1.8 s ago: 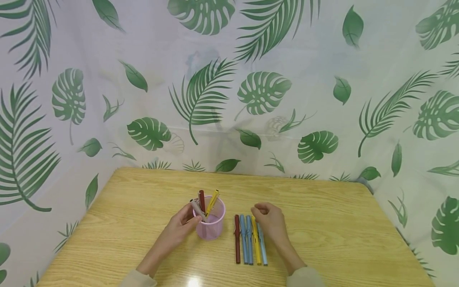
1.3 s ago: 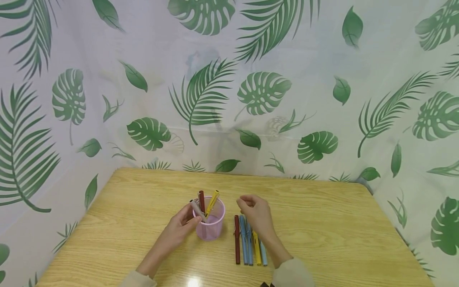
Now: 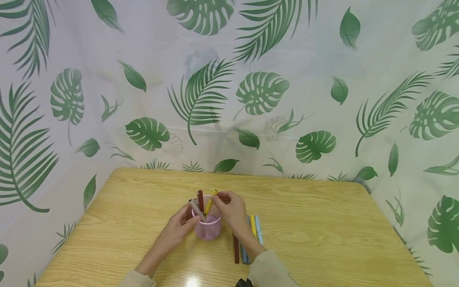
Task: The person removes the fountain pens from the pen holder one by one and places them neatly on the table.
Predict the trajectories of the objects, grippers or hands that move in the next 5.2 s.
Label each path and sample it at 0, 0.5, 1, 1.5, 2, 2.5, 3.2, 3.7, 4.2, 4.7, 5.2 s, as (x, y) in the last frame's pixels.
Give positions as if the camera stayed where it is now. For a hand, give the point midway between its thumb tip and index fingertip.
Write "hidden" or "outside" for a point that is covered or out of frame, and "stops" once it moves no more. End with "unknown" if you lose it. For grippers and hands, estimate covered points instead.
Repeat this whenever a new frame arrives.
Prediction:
yellow fountain pen: (209, 207) (209, 207) (209, 207) (214, 207) (216, 204) (222, 201) (237, 194) (252, 191) (268, 196) (280, 200) (288, 203)
right hand: (222, 191) (221, 192) (223, 193) (226, 192) (232, 190) (239, 187) (255, 182) (269, 179) (282, 180) (293, 182) (300, 184)

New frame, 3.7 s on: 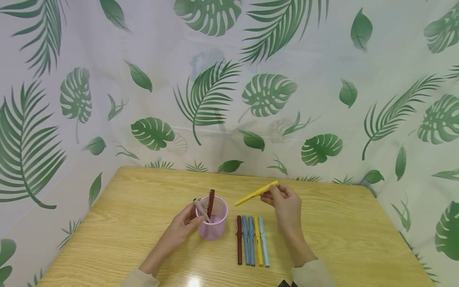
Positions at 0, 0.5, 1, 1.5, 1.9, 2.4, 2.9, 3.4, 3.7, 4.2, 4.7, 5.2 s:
yellow fountain pen: (257, 193) (272, 199) (285, 203) (293, 206) (296, 209) (295, 214) (291, 222) (288, 228) (286, 230) (280, 237) (277, 240) (274, 243)
right hand: (273, 182) (287, 183) (298, 185) (305, 187) (306, 190) (305, 194) (300, 200) (295, 204) (293, 206) (285, 211) (280, 214) (277, 215)

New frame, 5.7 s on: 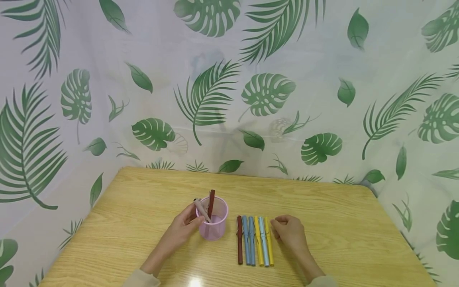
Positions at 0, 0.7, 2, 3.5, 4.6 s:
right hand: (277, 214) (277, 209) (250, 192) (219, 191) (229, 187)

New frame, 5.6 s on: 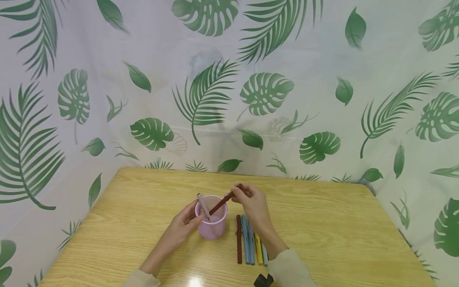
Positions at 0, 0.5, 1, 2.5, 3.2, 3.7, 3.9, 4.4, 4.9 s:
dark red fountain pen: (224, 200) (232, 197) (246, 193) (279, 203) (289, 212) (293, 219) (291, 223) (288, 231) (283, 237)
right hand: (240, 184) (248, 183) (262, 179) (290, 186) (299, 191) (300, 197) (298, 199) (293, 206) (288, 208)

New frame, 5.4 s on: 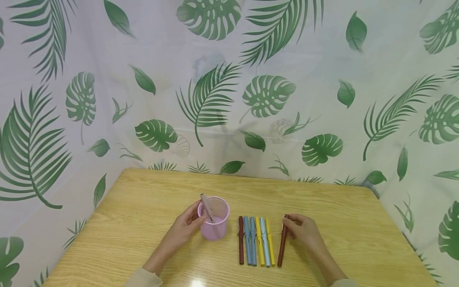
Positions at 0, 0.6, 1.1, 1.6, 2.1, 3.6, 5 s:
dark red fountain pen: (283, 241) (279, 241) (275, 235) stops
right hand: (286, 212) (282, 213) (282, 214) (280, 209) (265, 197) (223, 189) (216, 193)

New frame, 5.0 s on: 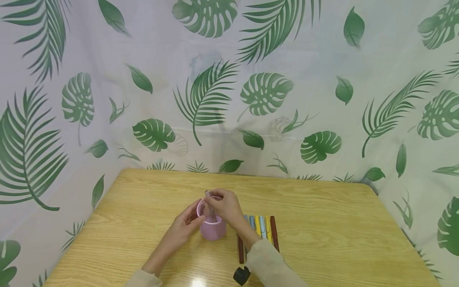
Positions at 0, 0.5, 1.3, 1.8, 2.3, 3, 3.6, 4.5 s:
gray fountain pen: (212, 208) (217, 206) (219, 203) (223, 201) (228, 199) (233, 197) (240, 195) (267, 197)
right hand: (215, 192) (222, 189) (232, 184) (237, 183) (243, 181) (250, 179) (260, 176) (282, 178)

